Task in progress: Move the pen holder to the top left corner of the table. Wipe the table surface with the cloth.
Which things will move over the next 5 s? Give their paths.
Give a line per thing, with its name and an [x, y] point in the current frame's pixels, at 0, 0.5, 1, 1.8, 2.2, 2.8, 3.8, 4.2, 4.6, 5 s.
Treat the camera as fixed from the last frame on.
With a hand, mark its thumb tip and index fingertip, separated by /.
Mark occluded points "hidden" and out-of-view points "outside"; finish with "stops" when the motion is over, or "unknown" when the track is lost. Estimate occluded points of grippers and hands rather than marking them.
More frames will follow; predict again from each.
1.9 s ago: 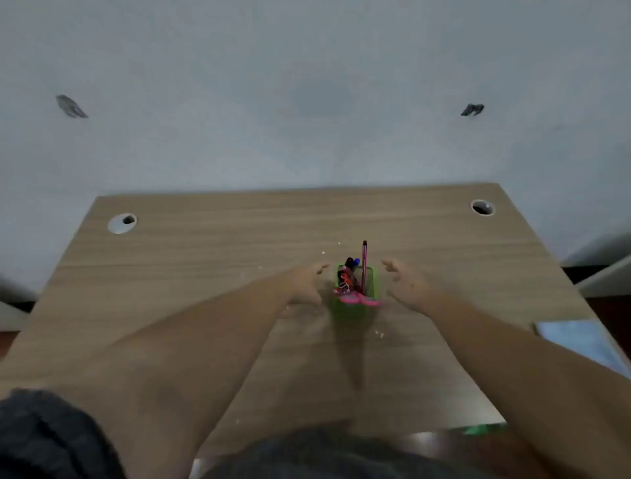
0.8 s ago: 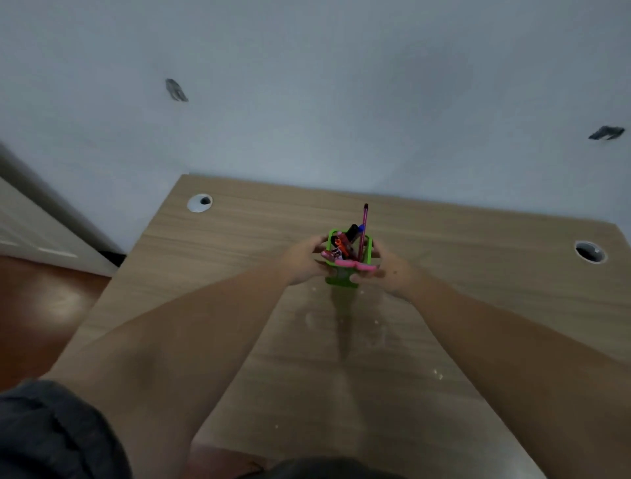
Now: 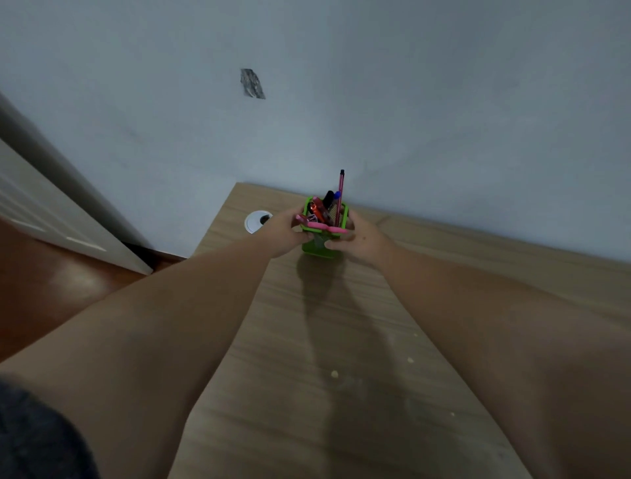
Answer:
left hand: [313, 236]/[318, 215] [305, 233]/[308, 211] [395, 284]/[385, 260] outside outside outside outside [319, 445]/[310, 399] [311, 438]/[293, 386] [312, 432]/[292, 385]
right hand: [327, 248]/[331, 217] [318, 246]/[331, 209] [408, 295]/[420, 273] outside outside outside outside outside/[449, 452] outside/[386, 423] outside/[376, 478]

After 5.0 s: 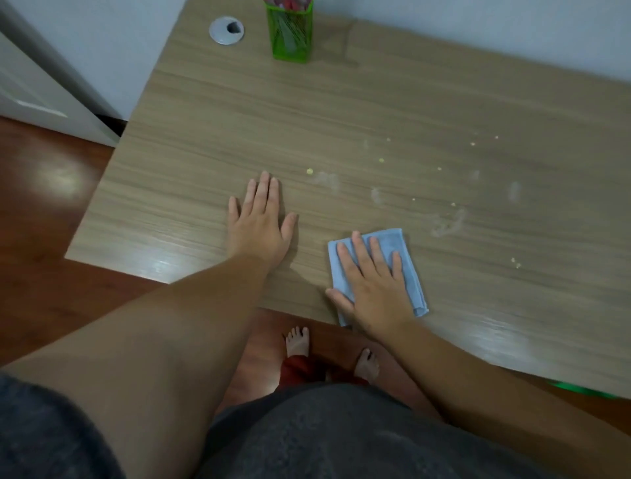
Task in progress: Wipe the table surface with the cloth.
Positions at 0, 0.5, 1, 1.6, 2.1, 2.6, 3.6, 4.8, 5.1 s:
light blue cloth: [377, 276] [387, 191] [328, 166] [365, 189] [488, 151] [455, 158] [547, 158] [539, 219] [514, 149]
left hand: [290, 214]/[271, 181] [292, 194]/[278, 161] [287, 188]/[274, 156] [301, 189]/[280, 158] [363, 165]/[340, 135] [365, 167]/[344, 134] [378, 164]/[354, 136] [378, 164]/[356, 137] [380, 164]/[359, 138]
right hand: [330, 289]/[344, 244] [349, 189]/[361, 158] [297, 170]/[301, 143] [332, 190]/[343, 163] [455, 145]/[467, 123] [415, 155]/[422, 128] [505, 153]/[510, 130] [494, 210]/[511, 188] [475, 140]/[486, 118]

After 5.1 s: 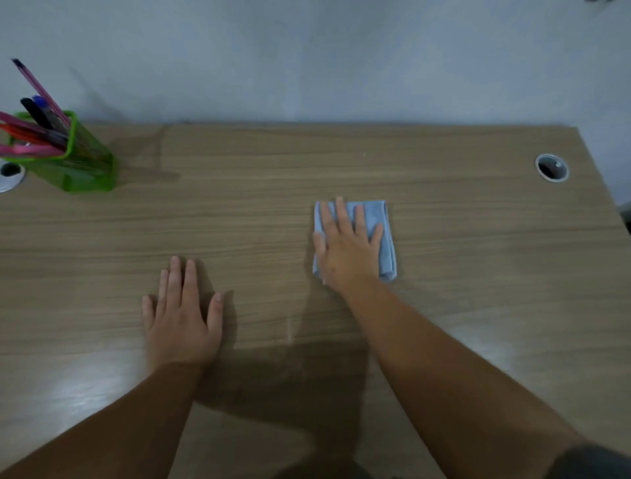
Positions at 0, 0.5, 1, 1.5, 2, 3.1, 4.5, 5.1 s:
light blue cloth: [354, 242] [353, 171] [372, 237] [250, 236] [271, 213] [327, 383] [167, 235] [227, 382]
left hand: [216, 295]/[190, 265] [219, 293]/[190, 263] [219, 293]/[189, 262] [206, 295]/[180, 264] [204, 293]/[184, 264] [179, 364]/[150, 324] [125, 376]/[95, 335] [184, 372]/[185, 336]
right hand: [320, 231]/[328, 203] [323, 165]/[330, 141] [340, 235]/[347, 207] [218, 256]/[210, 224] [237, 222]/[233, 195] [286, 401]/[289, 352] [128, 253]/[118, 226] [272, 337]/[258, 308]

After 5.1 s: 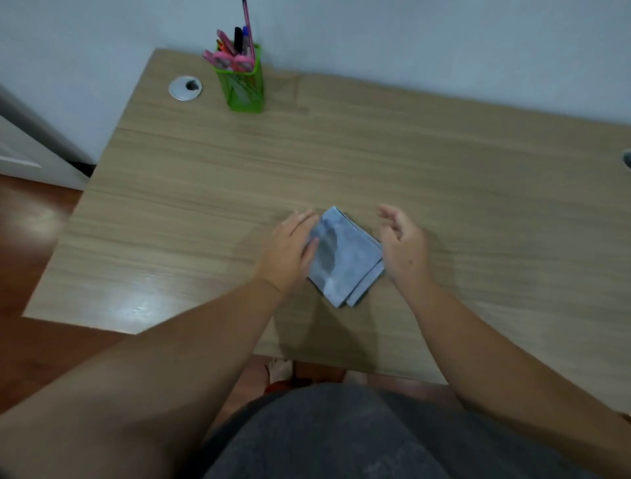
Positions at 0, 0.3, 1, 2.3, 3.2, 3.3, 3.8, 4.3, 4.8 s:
light blue cloth: [341, 256] [339, 254] [351, 256] [369, 237] [363, 241] [377, 232] [410, 249] [443, 277] [384, 279]
left hand: [315, 239]/[315, 217] [351, 301]/[343, 268] [338, 227]/[335, 222] [316, 234]/[331, 233] [364, 204]/[362, 202] [370, 190]/[369, 189] [356, 226]/[347, 201] [288, 268]/[276, 230] [190, 262]/[166, 234]
right hand: [383, 228]/[375, 207] [382, 259]/[379, 239] [381, 237]/[375, 231] [390, 264]/[379, 261] [375, 230]/[379, 227] [389, 221]/[400, 220] [437, 225]/[437, 225] [427, 267]/[434, 256] [339, 299]/[351, 264]

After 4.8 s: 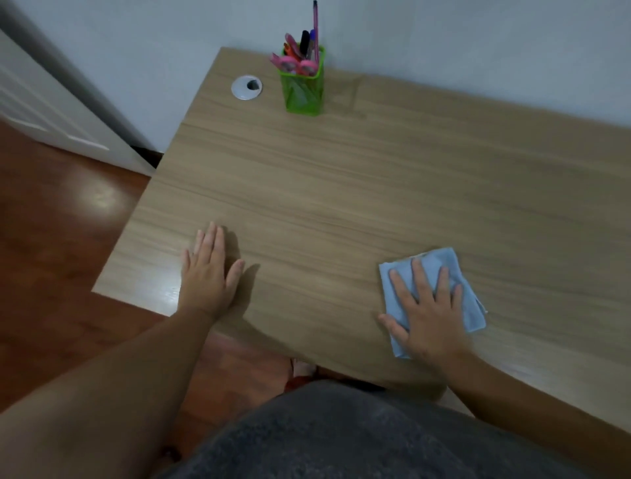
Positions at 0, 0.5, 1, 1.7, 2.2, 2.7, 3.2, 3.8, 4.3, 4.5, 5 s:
light blue cloth: [430, 300] [427, 298] [346, 283] [402, 211] [301, 176] [421, 268] [426, 222] [469, 281] [522, 339] [510, 272] outside
left hand: [239, 260]/[219, 230] [219, 236]/[207, 211] [219, 234]/[206, 209] [223, 233]/[212, 208] [219, 234]/[211, 210] [221, 235]/[211, 209] [223, 237]/[208, 212] [417, 268]/[409, 229] [447, 276]/[433, 238] stops
right hand: [381, 315]/[395, 279] [379, 295]/[407, 260] [311, 291]/[311, 268] [373, 208]/[379, 190] [275, 188]/[279, 165] [392, 263]/[406, 242] [399, 219]/[407, 199] [435, 280]/[447, 253] [479, 348]/[498, 313] [476, 279]/[487, 249] outside

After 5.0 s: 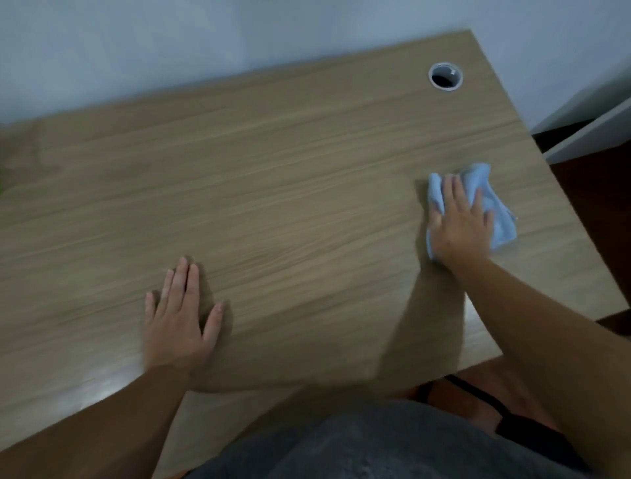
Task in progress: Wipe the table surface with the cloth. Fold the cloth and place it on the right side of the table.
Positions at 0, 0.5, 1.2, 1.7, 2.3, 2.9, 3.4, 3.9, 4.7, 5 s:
light blue cloth: [469, 213] [363, 238] [505, 169] [287, 238] [262, 311] [246, 343] [400, 363] [568, 316] [565, 275] [563, 276]
left hand: [217, 302]/[192, 267] [218, 302]/[195, 267] [220, 301]/[196, 264] [214, 302]/[194, 265] [185, 285]/[233, 286] [213, 320]/[214, 309] [360, 313]/[361, 317] [528, 284]/[517, 277] [534, 257]/[518, 247] [527, 263]/[525, 261]
right hand: [436, 207]/[451, 182] [329, 254]/[337, 221] [474, 149]/[498, 140] [258, 260]/[253, 225] [275, 273]/[241, 279] [273, 336]/[281, 331] [448, 366]/[462, 381] [620, 313]/[617, 309] [599, 270]/[606, 268] [607, 279]/[602, 262]

